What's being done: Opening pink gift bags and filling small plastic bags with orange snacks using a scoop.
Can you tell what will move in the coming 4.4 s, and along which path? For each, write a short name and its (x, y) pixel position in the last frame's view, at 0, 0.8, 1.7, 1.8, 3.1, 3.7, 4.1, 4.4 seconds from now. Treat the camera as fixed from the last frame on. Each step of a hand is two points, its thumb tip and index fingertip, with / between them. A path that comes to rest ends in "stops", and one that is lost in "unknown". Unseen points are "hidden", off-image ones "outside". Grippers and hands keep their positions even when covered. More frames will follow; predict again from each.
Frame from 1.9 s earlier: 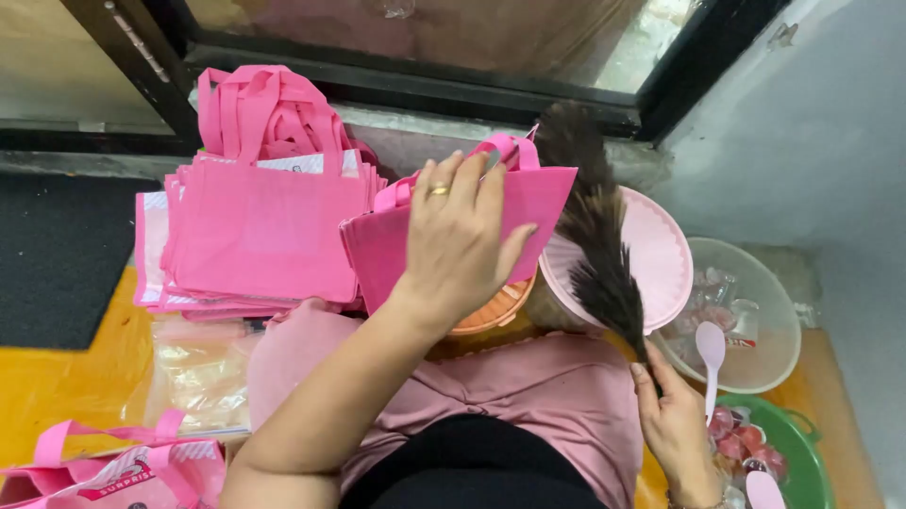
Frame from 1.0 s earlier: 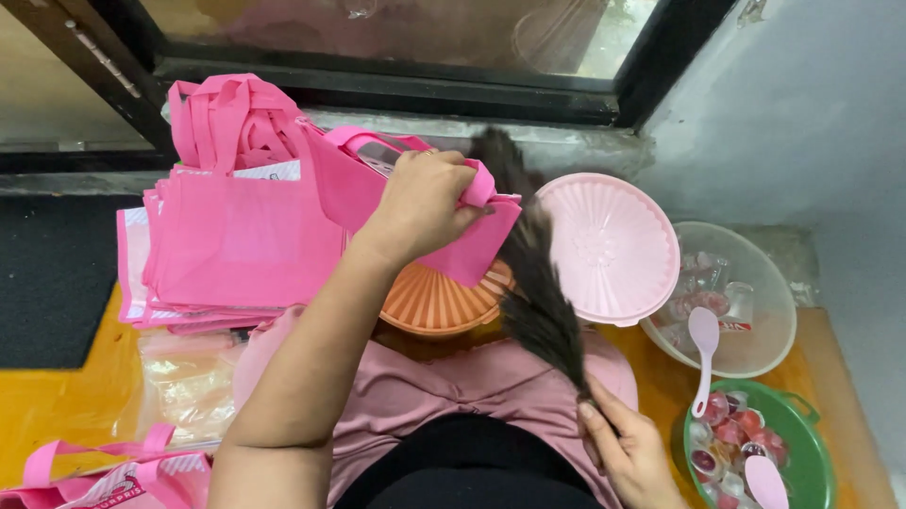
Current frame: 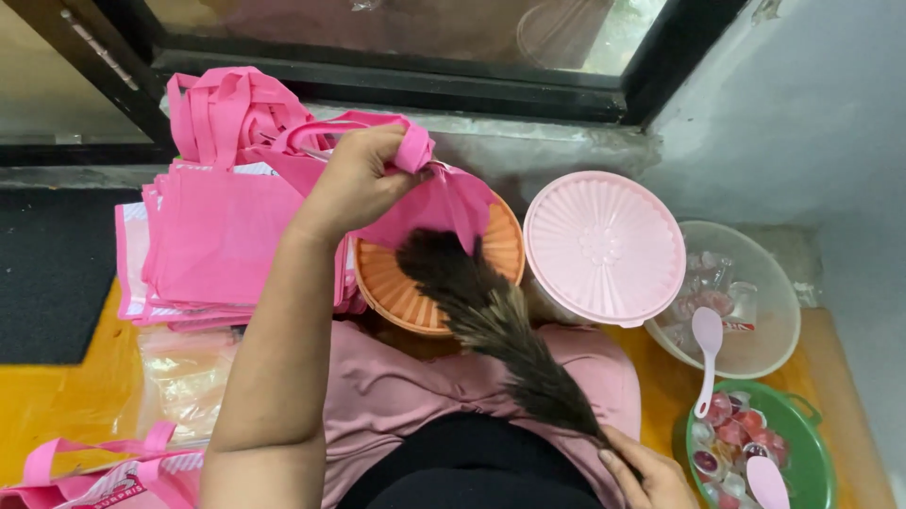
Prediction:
pink LOL Surprise gift bag: (394, 205) (401, 215) (432, 217) (447, 214) (408, 220) (427, 226) stops
dark feather duster: (498, 328) (524, 282) (563, 271) (543, 275) (459, 219) (535, 219) (512, 201) (435, 226)
left hand: (435, 170)/(417, 177) (438, 186)/(416, 196) (461, 191)/(470, 213) (443, 200)/(454, 219) (417, 245)/(426, 228) (391, 288)/(373, 264) (376, 274)/(385, 249) (375, 267)/(378, 260)
right hand: (604, 457)/(599, 428) (607, 439)/(604, 405) (627, 420)/(629, 392) (609, 416)/(605, 390) (538, 361)/(534, 329) (583, 338)/(586, 306) (599, 335)/(597, 297) (561, 388)/(556, 345)

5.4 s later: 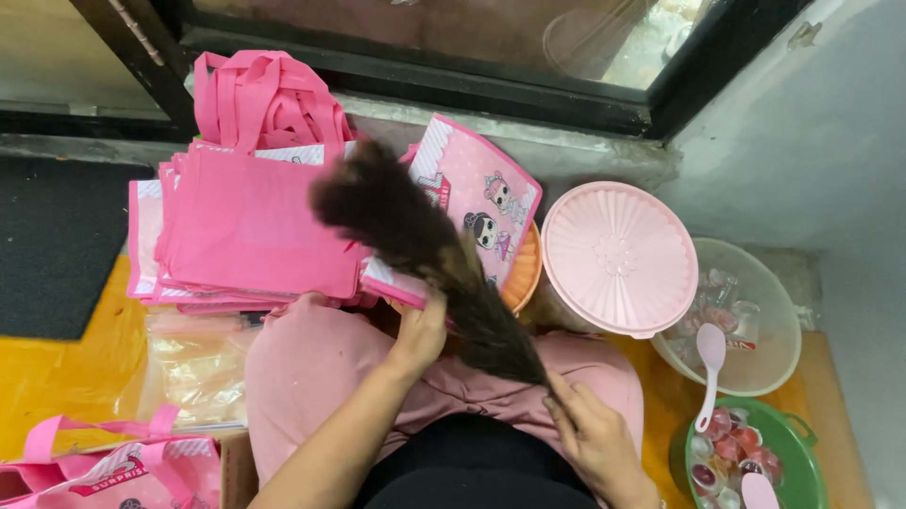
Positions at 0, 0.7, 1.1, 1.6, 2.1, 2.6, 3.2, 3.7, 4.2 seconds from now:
pink LOL Surprise gift bag: (460, 212) (408, 213) (371, 184) (407, 203) (334, 157) (444, 184) (450, 232) stops
dark feather duster: (442, 269) (567, 257) (514, 319) (626, 238) (515, 267) (598, 186) (561, 216) (733, 270) (668, 296)
left hand: (437, 289)/(440, 267) (355, 220)/(380, 206) (284, 186)/(317, 163) (331, 195)/(363, 182) (250, 175)/(274, 142) (397, 196)/(408, 175) (418, 230)/(420, 211) (411, 236)/(414, 213) (407, 242)/(410, 218)
right hand: (548, 407)/(545, 371) (613, 389)/(620, 350) (619, 453)/(620, 423) (703, 379)/(709, 340) (606, 372)/(606, 340) (624, 384)/(634, 345) (622, 395)/(626, 360) (705, 387)/(717, 372) (664, 396)/(672, 374)

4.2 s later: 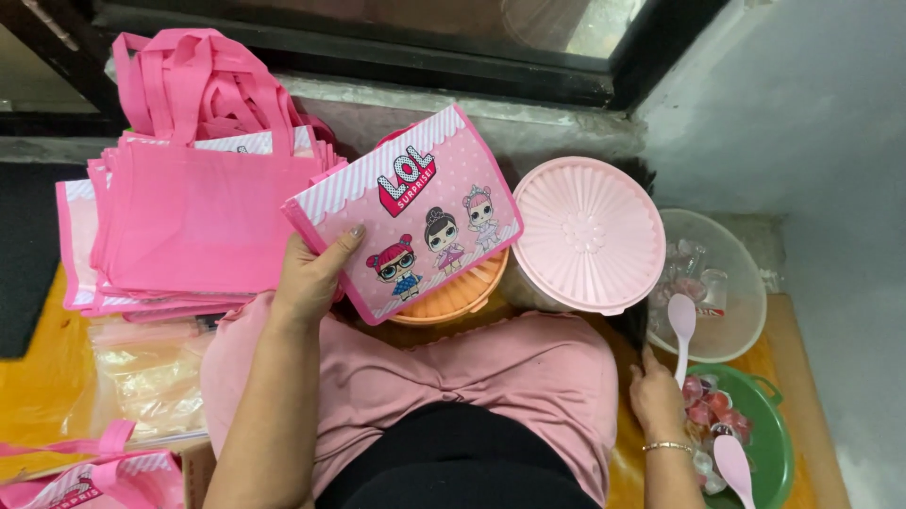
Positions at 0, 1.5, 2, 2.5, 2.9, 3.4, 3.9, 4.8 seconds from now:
pink LOL Surprise gift bag: (408, 215) (441, 199) (448, 227) (433, 235) (434, 247) (427, 249) (428, 254) (437, 244)
dark feather duster: (637, 269) (588, 339) stops
left hand: (359, 231)/(362, 205) (345, 178)/(352, 156) (402, 162)/(363, 175) (419, 103)/(402, 127) (383, 166)/(358, 188) (394, 159)/(391, 156) (389, 143)/(395, 147) (410, 154)/(388, 157)
right hand: (636, 367)/(644, 344) (531, 159)/(541, 141) (522, 166)/(524, 147) (524, 131)/(521, 131) (530, 167)/(532, 171) (549, 159)/(548, 169) (534, 141)/(548, 170) (578, 116)/(587, 150)

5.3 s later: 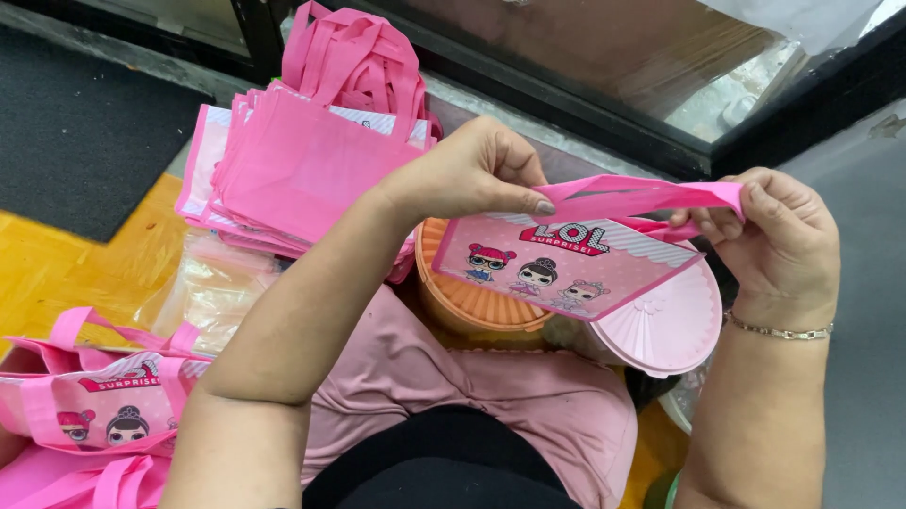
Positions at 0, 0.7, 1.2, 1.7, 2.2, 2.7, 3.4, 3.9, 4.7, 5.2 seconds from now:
pink LOL Surprise gift bag: (555, 257) (556, 257) (555, 260) (558, 246) (553, 249) (546, 214) (526, 208) (542, 224) (543, 207) (524, 183)
dark feather duster: (648, 386) (648, 386) (648, 386) (648, 386) (705, 321) (714, 325) (754, 265) (785, 280) (484, 243) (499, 240)
left hand: (551, 215)/(550, 210) (548, 206)/(562, 199) (581, 214)/(562, 227) (548, 183)/(549, 150) (474, 239)/(472, 192) (476, 187)/(477, 175) (474, 202)/(484, 208) (497, 230)/(517, 218) (467, 238)/(478, 220) (465, 219)/(462, 210)
right hand: (745, 191)/(728, 211) (733, 196)/(715, 204) (675, 202)/(667, 206) (719, 184)/(688, 175) (647, 422)/(663, 435) (654, 419)/(646, 429) (720, 380)/(723, 375) (803, 407)/(818, 398) (547, 402)/(555, 367) (554, 395)/(552, 348)

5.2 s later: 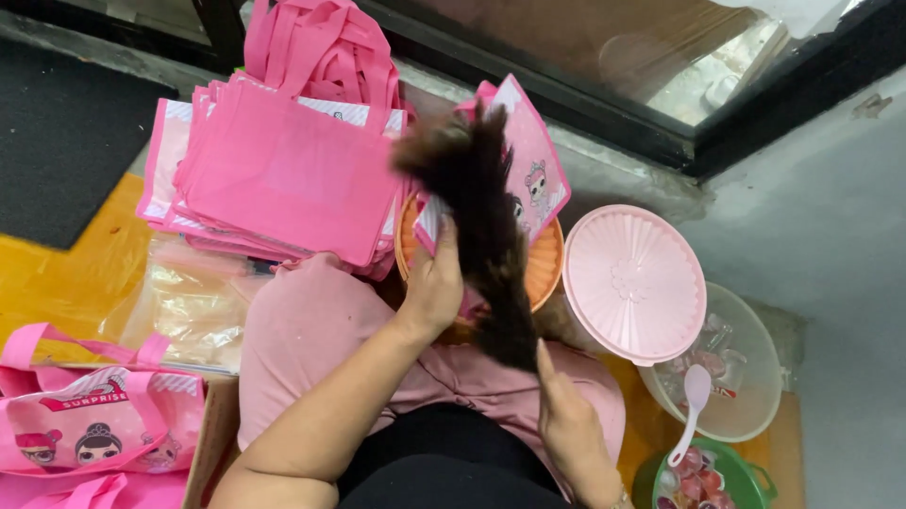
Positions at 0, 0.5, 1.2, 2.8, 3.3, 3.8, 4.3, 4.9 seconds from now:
pink LOL Surprise gift bag: (507, 177) (470, 195) (505, 200) (464, 244) (204, 413) outside outside outside
dark feather duster: (484, 233) (513, 225) (677, 319) hidden hidden hidden hidden hidden
left hand: (446, 217)/(443, 206) (428, 219)/(415, 194) (505, 257)/(490, 216) (440, 213)/(450, 186) unknown
right hand: (544, 390)/(540, 343) (556, 374)/(556, 328) (661, 410)/(670, 386) unknown

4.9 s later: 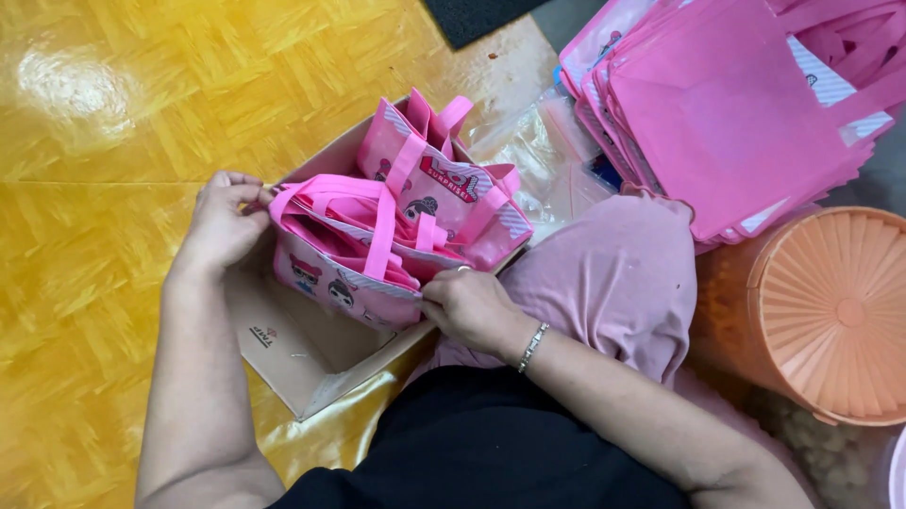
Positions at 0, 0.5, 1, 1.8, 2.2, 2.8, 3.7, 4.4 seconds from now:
pink LOL Surprise gift bag: (344, 269) (359, 270) (358, 277) (354, 274) (353, 273) (376, 256) (362, 252) (365, 244)
pink LOL Surprise gift bag: (385, 243) (385, 243) (397, 247) (389, 244) (386, 239) (415, 214) (411, 225) (416, 217)
left hand: (271, 216)/(274, 209) (307, 184)/(314, 187) (367, 184)/(344, 183) (352, 209)/(343, 173) (359, 202)/(367, 170) (431, 152)/(434, 110) (405, 275)/(314, 210) (340, 199)/(309, 193)
right hand: (426, 309)/(431, 308) (421, 310)/(418, 278) (406, 280)/(407, 215) (412, 229)/(404, 193) (406, 229)/(427, 209) (416, 221)/(422, 206) (458, 187)/(465, 157) (472, 206)/(484, 175)

